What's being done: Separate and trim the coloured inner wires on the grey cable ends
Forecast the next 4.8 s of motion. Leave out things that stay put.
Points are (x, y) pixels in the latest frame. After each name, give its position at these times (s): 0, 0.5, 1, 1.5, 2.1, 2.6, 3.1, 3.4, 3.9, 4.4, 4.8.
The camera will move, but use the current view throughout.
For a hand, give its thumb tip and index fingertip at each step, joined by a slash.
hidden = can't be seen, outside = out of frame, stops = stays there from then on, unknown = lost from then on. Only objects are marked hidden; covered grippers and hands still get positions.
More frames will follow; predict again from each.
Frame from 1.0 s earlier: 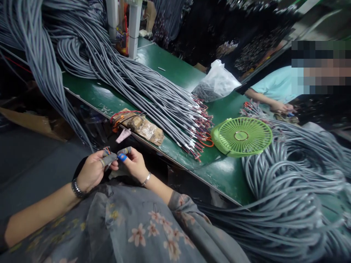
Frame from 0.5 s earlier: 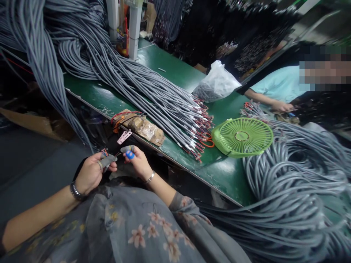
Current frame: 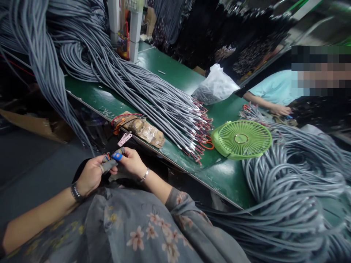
grey cable with coloured inner wires: (108, 161) (108, 158) (106, 158) (109, 159) (108, 160) (108, 158) (108, 153) (111, 148) stops
left hand: (117, 164)/(112, 166) (117, 162)/(111, 161) (115, 162)/(110, 162) (116, 164)/(111, 164) (116, 163)/(110, 163) (116, 163)/(110, 163) (115, 158)/(109, 158) (117, 150)/(111, 153) (118, 152)/(114, 154) (119, 156)/(113, 156) (117, 151)/(113, 151)
right hand: (105, 155)/(116, 157) (108, 156)/(118, 157) (106, 156)/(117, 157) (114, 154)/(120, 155) (110, 157)/(118, 159) (115, 151)/(120, 158) (127, 131)/(123, 145) (124, 127)/(118, 139) (127, 126)/(120, 139) (124, 129)/(120, 139) (124, 126)/(120, 136)

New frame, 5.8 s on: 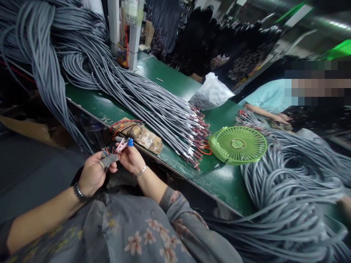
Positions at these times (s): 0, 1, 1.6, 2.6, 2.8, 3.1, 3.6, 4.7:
grey cable with coloured inner wires: (110, 156) (108, 156) (103, 159) hidden hidden hidden hidden hidden
left hand: (117, 159)/(110, 159) (114, 157)/(109, 157) (112, 159)/(107, 162) (90, 143)/(93, 140) unknown
right hand: (124, 131)/(118, 142) (124, 136)/(120, 145) (130, 136)/(124, 147) (157, 147)/(152, 149) (151, 150)/(152, 155) (151, 151)/(153, 156) (150, 151)/(150, 156) (151, 153)/(154, 158)

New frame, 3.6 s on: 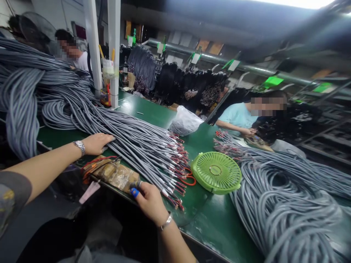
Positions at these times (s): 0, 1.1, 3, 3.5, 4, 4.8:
bunch of grey cables with white sleeves: hidden hidden hidden (44, 236) (42, 234) outside
left hand: (102, 148)/(113, 142) (93, 149)/(96, 147) unknown
right hand: (129, 191)/(130, 197) (130, 194)/(134, 200) (133, 181)/(138, 184) (135, 180)/(141, 185) (96, 225)/(97, 213) (74, 255)/(73, 259)

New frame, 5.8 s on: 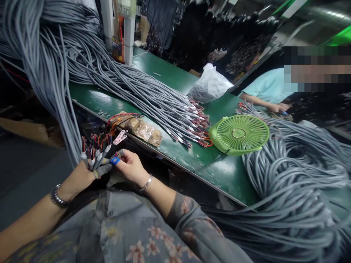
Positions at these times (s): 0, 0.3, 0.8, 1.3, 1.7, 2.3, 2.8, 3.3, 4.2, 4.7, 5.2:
bunch of grey cables with white sleeves: (93, 164) (85, 168) (85, 162) (91, 162) (97, 159) (94, 158) (85, 156) (86, 158) (91, 162) (87, 158) (87, 157)
left hand: (115, 166)/(106, 170) (112, 169)/(104, 172) (108, 166)/(98, 169) (114, 165)/(104, 169) (116, 165)/(103, 172) (117, 163)/(108, 169) (109, 157)/(103, 164) unknown
right hand: (100, 161)/(115, 161) (97, 153)/(112, 161) (91, 163)/(110, 162) (93, 161)/(111, 161) (97, 160)/(112, 160) (100, 154)/(114, 156) (100, 155)/(114, 160) (98, 157)/(106, 154) (111, 149)/(119, 153) (102, 156)/(109, 156) (103, 151)/(116, 158)

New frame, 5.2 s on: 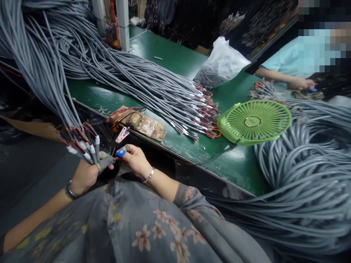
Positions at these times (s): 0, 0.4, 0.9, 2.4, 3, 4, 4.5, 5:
bunch of grey cables with white sleeves: (93, 156) (89, 153) (96, 143) (96, 147) (92, 150) (101, 160) (97, 155) (94, 155)
left hand: (115, 157)/(110, 167) (115, 156)/(107, 163) (120, 152)/(112, 156) (121, 148)/(114, 157) (116, 148)/(110, 155) (121, 162)/(115, 169) (119, 156)/(114, 163) (115, 156)/(110, 163)
right hand: (107, 150)/(120, 155) (122, 129)/(123, 143) (120, 123)/(118, 137) (122, 120)/(118, 134) (122, 125)/(119, 136) (103, 155)/(115, 153) (112, 153)/(121, 153) (104, 152)/(118, 154)

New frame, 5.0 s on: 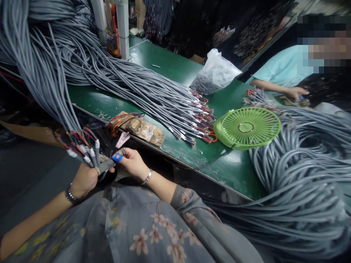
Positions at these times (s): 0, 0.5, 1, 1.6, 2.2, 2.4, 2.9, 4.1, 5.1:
bunch of grey cables with white sleeves: (93, 160) (87, 159) (94, 152) (96, 149) (93, 156) (95, 155) (98, 154) (92, 155) (90, 158)
left hand: (114, 161)/(109, 168) (111, 158)/(105, 164) (119, 158)/(111, 162) (119, 156)/(112, 161) (117, 158)/(112, 163) (116, 155)/(114, 160) (116, 155)/(115, 161) (113, 155)/(110, 160) (111, 157)/(109, 163)
right hand: (103, 157)/(117, 159) (108, 154)/(116, 160) (120, 130)/(121, 143) (121, 127)/(117, 137) (121, 130)/(120, 141) (125, 129)/(121, 143) (123, 127)/(118, 137) (123, 127)/(118, 139) (121, 131)/(120, 141)

